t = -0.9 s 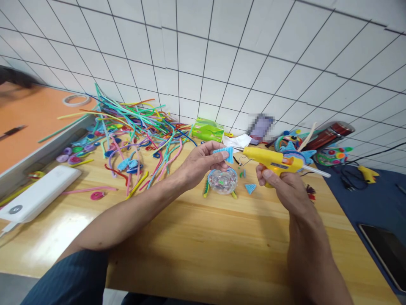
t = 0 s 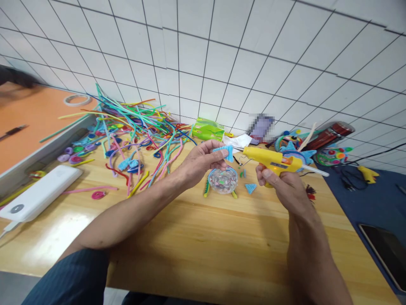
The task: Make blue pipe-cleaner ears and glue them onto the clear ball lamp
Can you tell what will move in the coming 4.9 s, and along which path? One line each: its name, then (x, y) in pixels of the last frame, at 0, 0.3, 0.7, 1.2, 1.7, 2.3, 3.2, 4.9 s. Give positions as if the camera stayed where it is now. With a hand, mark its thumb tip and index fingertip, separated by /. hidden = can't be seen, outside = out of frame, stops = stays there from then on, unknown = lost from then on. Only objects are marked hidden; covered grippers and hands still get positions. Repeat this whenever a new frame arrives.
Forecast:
blue pipe-cleaner ear: (226, 152) (226, 151) (225, 148) (223, 145) (222, 144) (220, 140) (208, 158) (212, 165)
yellow hot glue gun: (273, 161) (274, 161) (273, 162) (269, 163) (269, 163) (278, 167) (289, 192) (281, 191)
left hand: (233, 152)/(224, 151) (232, 151)/(224, 150) (231, 148)/(221, 148) (228, 146)/(220, 146) (227, 144)/(219, 144) (226, 139)/(216, 141) (213, 160)/(205, 158) (217, 170)/(214, 167)
right hand: (260, 168)/(259, 176) (262, 168)/(258, 174) (261, 169)/(258, 177) (258, 170)/(259, 182) (258, 171)/(261, 185) (265, 174)/(260, 175) (283, 200)/(289, 202) (214, 191)/(230, 164)

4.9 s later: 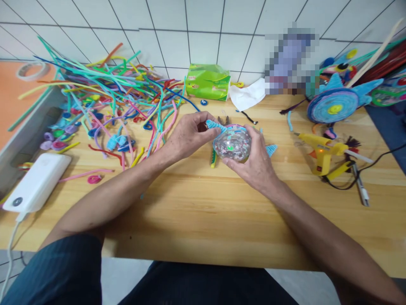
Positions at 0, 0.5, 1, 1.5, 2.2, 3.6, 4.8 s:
left hand: (223, 132)/(219, 129) (220, 131)/(218, 127) (223, 130)/(211, 123) (224, 131)/(218, 129) (223, 132)/(219, 130) (226, 131)/(221, 132) (219, 139)/(216, 142)
right hand: (223, 160)/(241, 123) (241, 162)/(247, 119) (231, 168)/(239, 121) (228, 166)/(234, 125) (228, 164)/(234, 126) (228, 161)/(232, 127) (235, 134)/(230, 126)

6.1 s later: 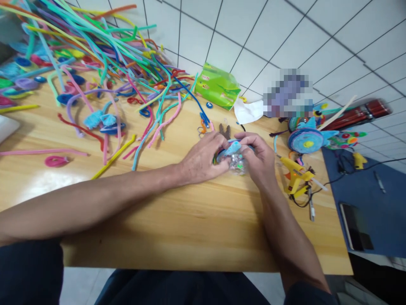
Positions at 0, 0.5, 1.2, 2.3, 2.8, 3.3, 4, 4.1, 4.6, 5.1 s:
blue pipe-cleaner ear: (233, 148) (246, 171) (243, 175) (243, 174) (242, 170) (239, 157) (235, 147) stops
clear ball lamp: (235, 159) (242, 168) (242, 168) (242, 166) (242, 164) (238, 162) (236, 160) stops
left hand: (227, 158)/(226, 152) (237, 180)/(242, 164) (232, 177)/(240, 171) (229, 169)/(237, 172) (227, 166)/(234, 168) (228, 159)/(230, 158) (230, 155)/(225, 153) (230, 155)/(225, 153) (232, 157)/(225, 153) (233, 158)/(225, 153)
right hand: (239, 146)/(238, 147) (250, 170)/(252, 165) (250, 176)/(247, 174) (246, 174)/(246, 171) (245, 169)/(245, 168) (241, 158)/(244, 158) (239, 150)/(240, 150) stops

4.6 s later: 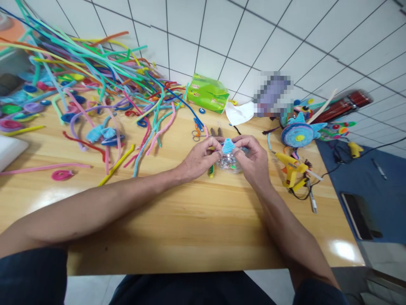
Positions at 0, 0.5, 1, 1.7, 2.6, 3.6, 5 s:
blue pipe-cleaner ear: (228, 147) (228, 148) (229, 148) (229, 148) (222, 139) stops
blue pipe-cleaner ear: hidden hidden hidden hidden (254, 162) (263, 146) (249, 140)
left hand: (226, 156)/(219, 153) (227, 157)/(220, 154) (228, 158)/(219, 155) (233, 173)/(229, 141) (234, 166)/(224, 143) (230, 166)/(225, 144) (231, 167)/(226, 142)
right hand: (233, 150)/(233, 150) (233, 151)/(234, 149) (233, 152)/(235, 149) (233, 153)/(236, 146) (259, 153)/(258, 148) (257, 148)/(265, 135) (247, 143)/(250, 149)

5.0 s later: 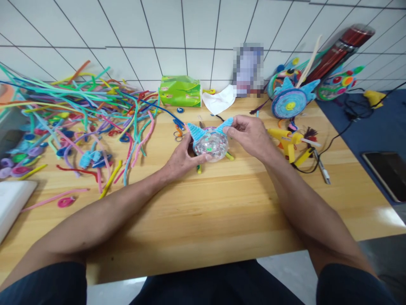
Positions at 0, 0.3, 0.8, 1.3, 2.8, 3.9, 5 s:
blue pipe-cleaner ear: (225, 126) (224, 126) (223, 126) (223, 125) (223, 125) (234, 117) (214, 163)
left hand: (212, 158)/(206, 134) (212, 158)/(205, 132) (212, 157)/(206, 134) (213, 158)/(207, 132) (210, 158)/(207, 134) (205, 153)/(197, 124) (219, 168)/(207, 169)
right hand: (224, 129)/(229, 135) (224, 129)/(231, 135) (223, 129)/(232, 135) (222, 129)/(230, 134) (222, 130)/(229, 134) (227, 121)/(235, 125) unknown

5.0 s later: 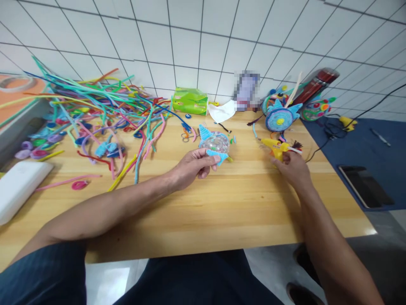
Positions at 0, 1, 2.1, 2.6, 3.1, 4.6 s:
blue pipe-cleaner ear: (219, 157) (202, 160) (205, 164) (205, 164) (205, 164) (202, 159)
left hand: (223, 160)/(212, 162) (205, 160)/(201, 166) (206, 161)/(202, 170) (205, 161)/(203, 170) (206, 161)/(202, 170) (202, 157)/(200, 166)

